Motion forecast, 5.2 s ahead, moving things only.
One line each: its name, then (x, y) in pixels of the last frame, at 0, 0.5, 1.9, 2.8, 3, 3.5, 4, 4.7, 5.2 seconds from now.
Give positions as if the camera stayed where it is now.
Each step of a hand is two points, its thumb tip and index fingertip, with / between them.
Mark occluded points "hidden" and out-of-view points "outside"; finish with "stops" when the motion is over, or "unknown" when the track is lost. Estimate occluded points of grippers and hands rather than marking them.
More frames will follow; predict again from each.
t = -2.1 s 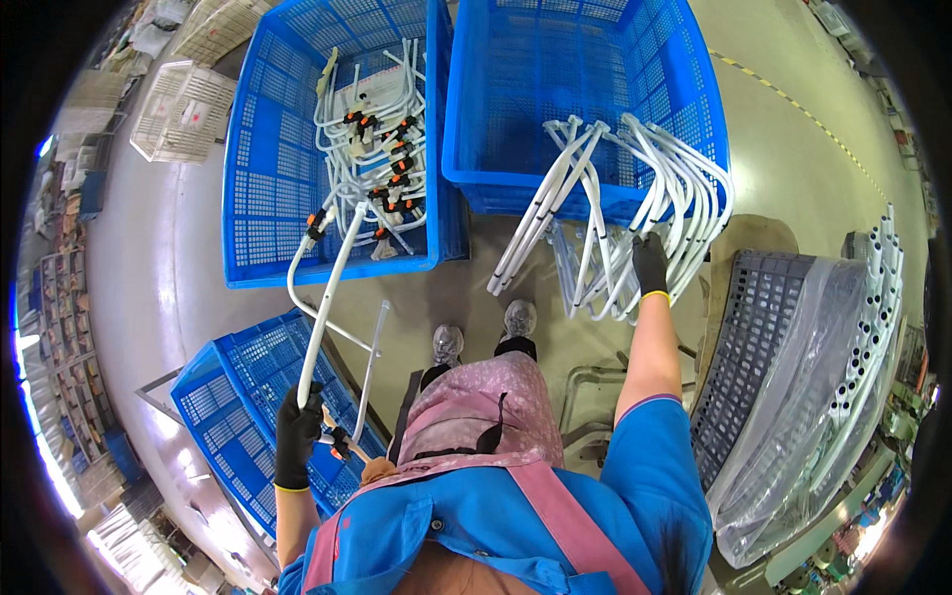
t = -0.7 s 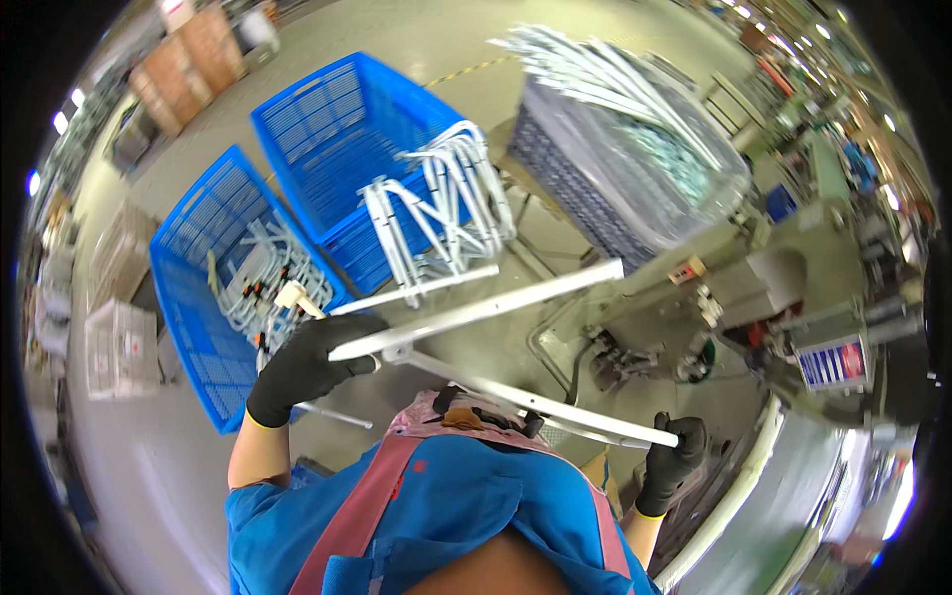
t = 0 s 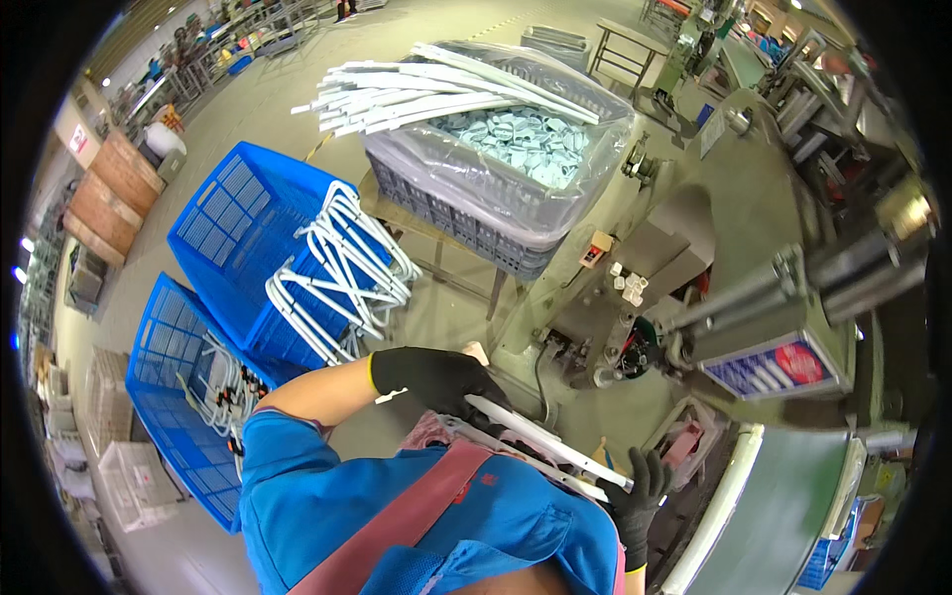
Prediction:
white U-shaped tube frame with black and orange clips: (543, 439) (540, 352) (570, 408) (578, 433) (580, 432) (575, 381) (576, 359) (568, 359) (564, 354)
white tube frame with square end brackets: (528, 464) (504, 363) (546, 422) (551, 448) (556, 451) (553, 412) (560, 399) (560, 404) (593, 347)
round white plastic joint cap: hidden hidden hidden hidden hidden (390, 335) (474, 333) (480, 348) (484, 357)
left hand: (477, 430)/(510, 419) (453, 170)/(452, 164) (501, 133)/(494, 130) (623, 381)/(633, 358) (622, 383)/(640, 361) (376, 301)/(399, 297) (496, 340)/(497, 313) (504, 348)/(510, 337) (506, 342)/(511, 330)
right hand: (606, 492)/(608, 482) (589, 433)/(591, 420) (628, 475)/(626, 465) (632, 483)/(620, 474) (630, 484)/(622, 475) (646, 434)/(635, 422) (670, 406)/(664, 392) (646, 418)/(643, 406) (659, 411)/(666, 393)

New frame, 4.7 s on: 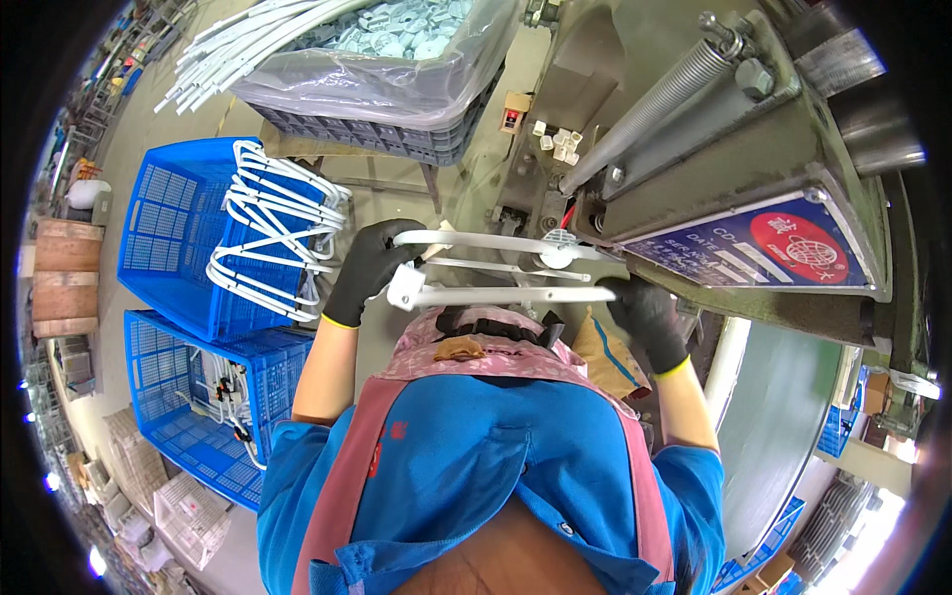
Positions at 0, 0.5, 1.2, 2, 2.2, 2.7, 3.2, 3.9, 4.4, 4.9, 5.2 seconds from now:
white U-shaped tube frame with black and orange clips: (498, 242) (495, 238) (502, 238) (509, 227) (513, 228) (576, 248) (546, 250) (532, 244) (543, 235) (487, 276) (458, 280)
white tube frame with square end brackets: (506, 295) (517, 224) (551, 217) (549, 214) (546, 216) (563, 250) (551, 235) (550, 228) (559, 222) (465, 296) (447, 301)
round white plastic joint cap: (397, 257) (406, 266) (409, 261) (480, 254) (502, 252) (559, 248) (559, 250) (562, 255) (573, 247) (429, 287) (408, 299)
left hand: (421, 250)/(426, 235) (423, 242)/(428, 227) (424, 237)/(424, 217) (478, 384)/(509, 356) (486, 395)/(509, 368) (571, 268)/(586, 219) (540, 259)/(562, 213) (518, 250)/(537, 198) (520, 243)/(537, 192) (393, 305)/(381, 266) (381, 320)/(363, 288)
right hand: (610, 294)/(604, 280) (618, 288)/(621, 265) (582, 332)/(591, 286) (586, 322)/(596, 277) (587, 318)/(592, 274) (583, 314)/(588, 272) (595, 314)/(607, 289) (618, 324)/(624, 313) (628, 321)/(655, 298) (608, 254)/(601, 254) (578, 237)/(576, 233)

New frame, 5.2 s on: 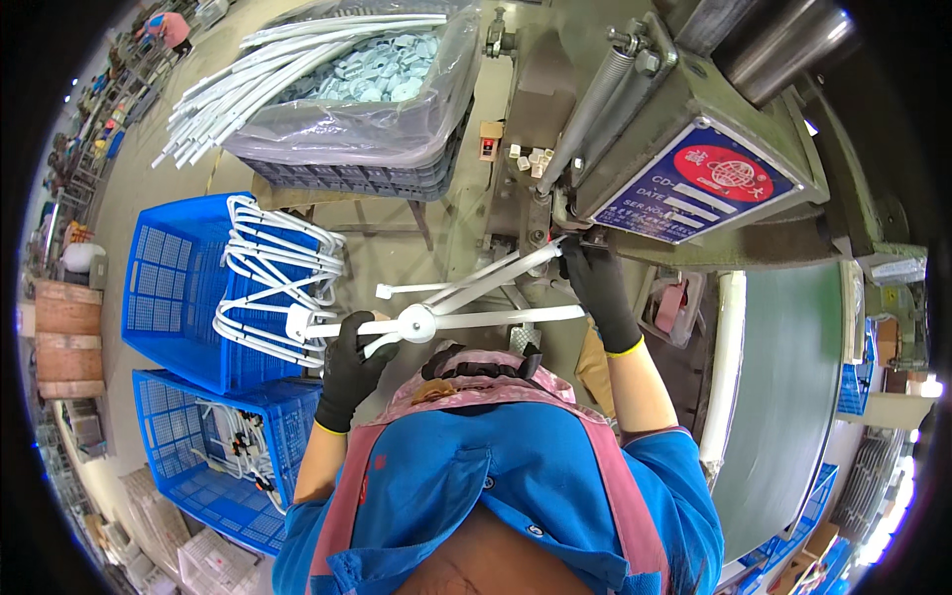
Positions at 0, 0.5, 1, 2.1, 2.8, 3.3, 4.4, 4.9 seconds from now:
white U-shaped tube frame with black and orange clips: (461, 299) (461, 292) (471, 305) (476, 315) (470, 297) (373, 315) (444, 281) (452, 273)
white tube frame with square end brackets: (454, 320) (442, 310) (460, 323) (427, 325) (438, 311) (367, 290) (431, 301) (436, 286)
round white plastic joint cap: (416, 323) (412, 307) (443, 317) (442, 328) (433, 310) (402, 303) (406, 291) (416, 279)
straight white metal tube: hidden hidden hidden (291, 79) (277, 86) (223, 153) (443, 247) (464, 275)
left hand: (394, 347)/(373, 319) (377, 334)/(362, 299) (357, 292)/(359, 257) (283, 82)/(270, 78) (259, 97)/(262, 94) (271, 208)/(297, 180) (293, 249)/(302, 239) (286, 243)/(292, 229)
right hand: (565, 242)/(563, 240) (560, 245)/(556, 252) (577, 262)/(562, 250) (579, 268)/(566, 267) (569, 257)/(562, 264) (411, 296)/(413, 246) (576, 318)/(582, 294) (604, 341)/(608, 316)

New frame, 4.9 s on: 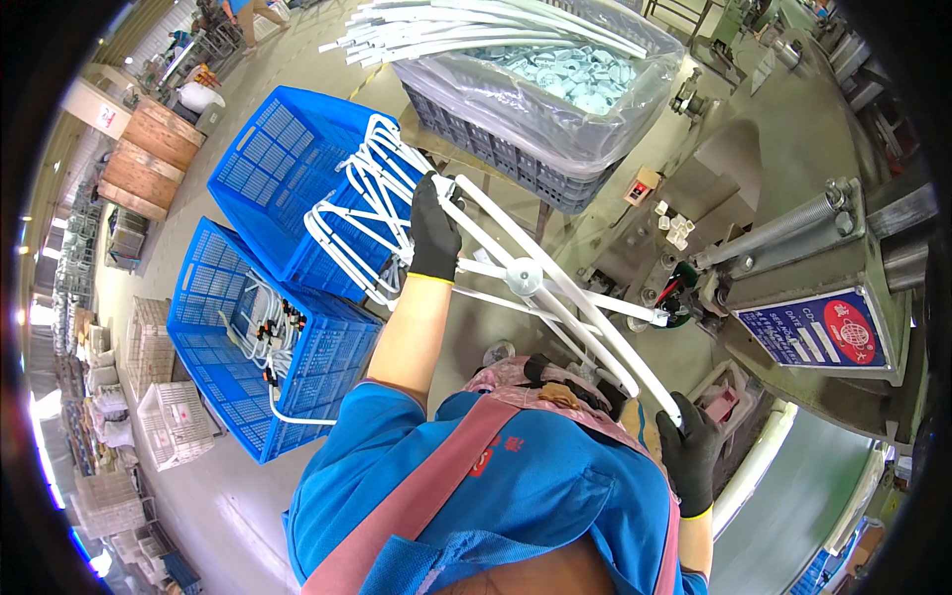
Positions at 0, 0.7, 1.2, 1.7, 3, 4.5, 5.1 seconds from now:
white U-shaped tube frame with black and orange clips: (558, 287) (546, 302) (562, 294) (556, 297) (572, 280) (564, 331) (559, 319)
white tube frame with square end brackets: (538, 292) (528, 314) (539, 310) (535, 308) (560, 272) (593, 337) (576, 338)
round white plastic joint cap: (524, 275) (509, 294) (515, 282) (514, 284) (532, 256) (580, 317) hidden
straight white metal tube: (573, 295) (546, 279) (574, 261) (567, 262) (577, 264) (574, 290) hidden
left hand: (422, 182)/(433, 172) (418, 197)/(436, 197) (550, 259)/(555, 234) (554, 258)/(552, 242) (488, 242)/(531, 222) (518, 140)/(513, 136) (553, 87)/(552, 86)
right hand: (660, 416)/(675, 395) (636, 365)/(642, 345) (669, 331)/(652, 305) (640, 338)/(654, 304) (652, 331)/(689, 324) (647, 436)/(657, 419) (601, 429)/(614, 412)

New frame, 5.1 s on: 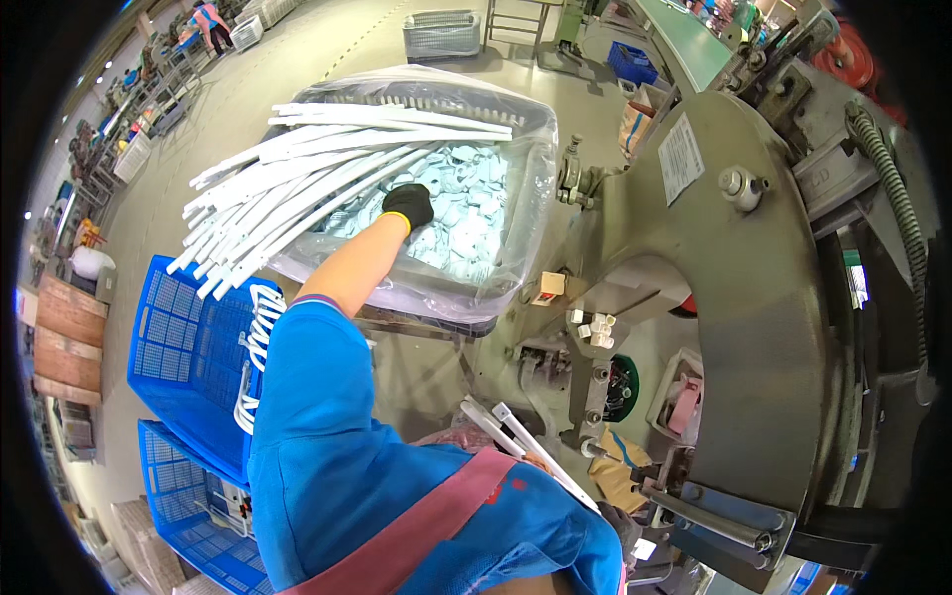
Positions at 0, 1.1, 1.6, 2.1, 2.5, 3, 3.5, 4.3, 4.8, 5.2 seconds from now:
white U-shaped tube frame with black and orange clips: (513, 443) (524, 462) (564, 497) (560, 492) (544, 457) (540, 448) (539, 446) (539, 428) (524, 416) (524, 427)
white tube frame with square end brackets: (535, 454) (544, 471) (592, 468) (598, 489) (557, 450) (560, 465) (558, 470) (570, 465) (526, 445) (598, 479)
round white plastic joint cap: hidden (530, 224) (618, 456) (608, 458) (608, 458) (608, 458) (608, 458) (608, 458) hidden hidden
round white plastic joint cap: hidden (499, 219) hidden hidden hidden hidden hidden (574, 532) (615, 449) (607, 451)
left hand: (420, 206)/(418, 202) (514, 236)/(514, 221) (604, 460)/(616, 434) (507, 466)/(503, 448) (474, 435)/(472, 430) (482, 425)/(476, 424) (485, 428)/(471, 418) (586, 539)/(596, 502) (611, 451)/(617, 440) (602, 465)/(623, 426)
right hand: (591, 519)/(597, 501) (596, 517)/(604, 503) (637, 506)/(640, 489) (648, 478)/(646, 463) (631, 450)/(633, 430) (636, 449)/(637, 422) (636, 451)/(635, 422) (612, 456)/(627, 426) (608, 457)/(629, 421) (598, 468)/(617, 435)

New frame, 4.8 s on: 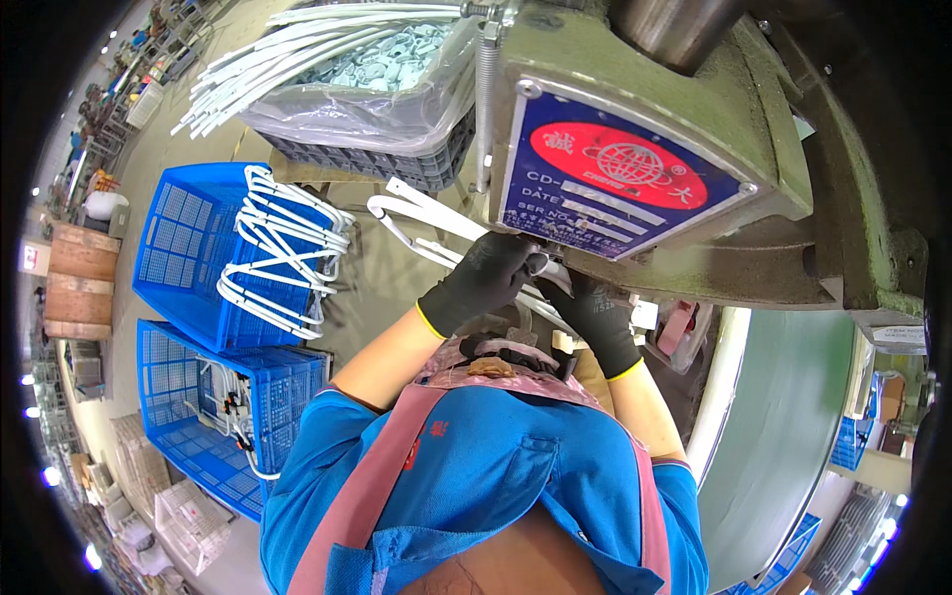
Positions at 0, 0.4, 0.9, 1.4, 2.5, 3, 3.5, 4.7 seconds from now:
white U-shaped tube frame with black and orange clips: (443, 223) (430, 217) (427, 213) (470, 227) (475, 223) (480, 302) (548, 323) (541, 329)
white tube frame with square end brackets: (446, 257) (518, 297) (513, 297) (483, 274) (477, 283) (479, 316) (548, 342) (510, 344)
round white plastic joint cap: hidden hidden hidden (487, 278) (481, 285) (478, 314) (549, 340) (510, 346)
straight white metal tube: hidden hidden hidden (461, 256) (458, 266) hidden hidden (520, 339)
round white plastic joint cap: (538, 263) (528, 262) (530, 258) (529, 262) (539, 261) (546, 370) (593, 395) (593, 394)
left hand: (534, 265)/(541, 251) (525, 283)/(544, 231) (522, 268)/(545, 231) (420, 173)/(417, 165) (416, 167)/(423, 170) (445, 223)/(457, 226) (537, 236)/(549, 235) (505, 269)/(509, 252)
right hand: (542, 290)/(564, 245) (517, 282)/(538, 243) (520, 279)/(542, 260) (559, 294)/(581, 274) (572, 289)/(592, 276) (542, 388)/(567, 377) (580, 414)/(603, 401) (590, 405)/(606, 393)

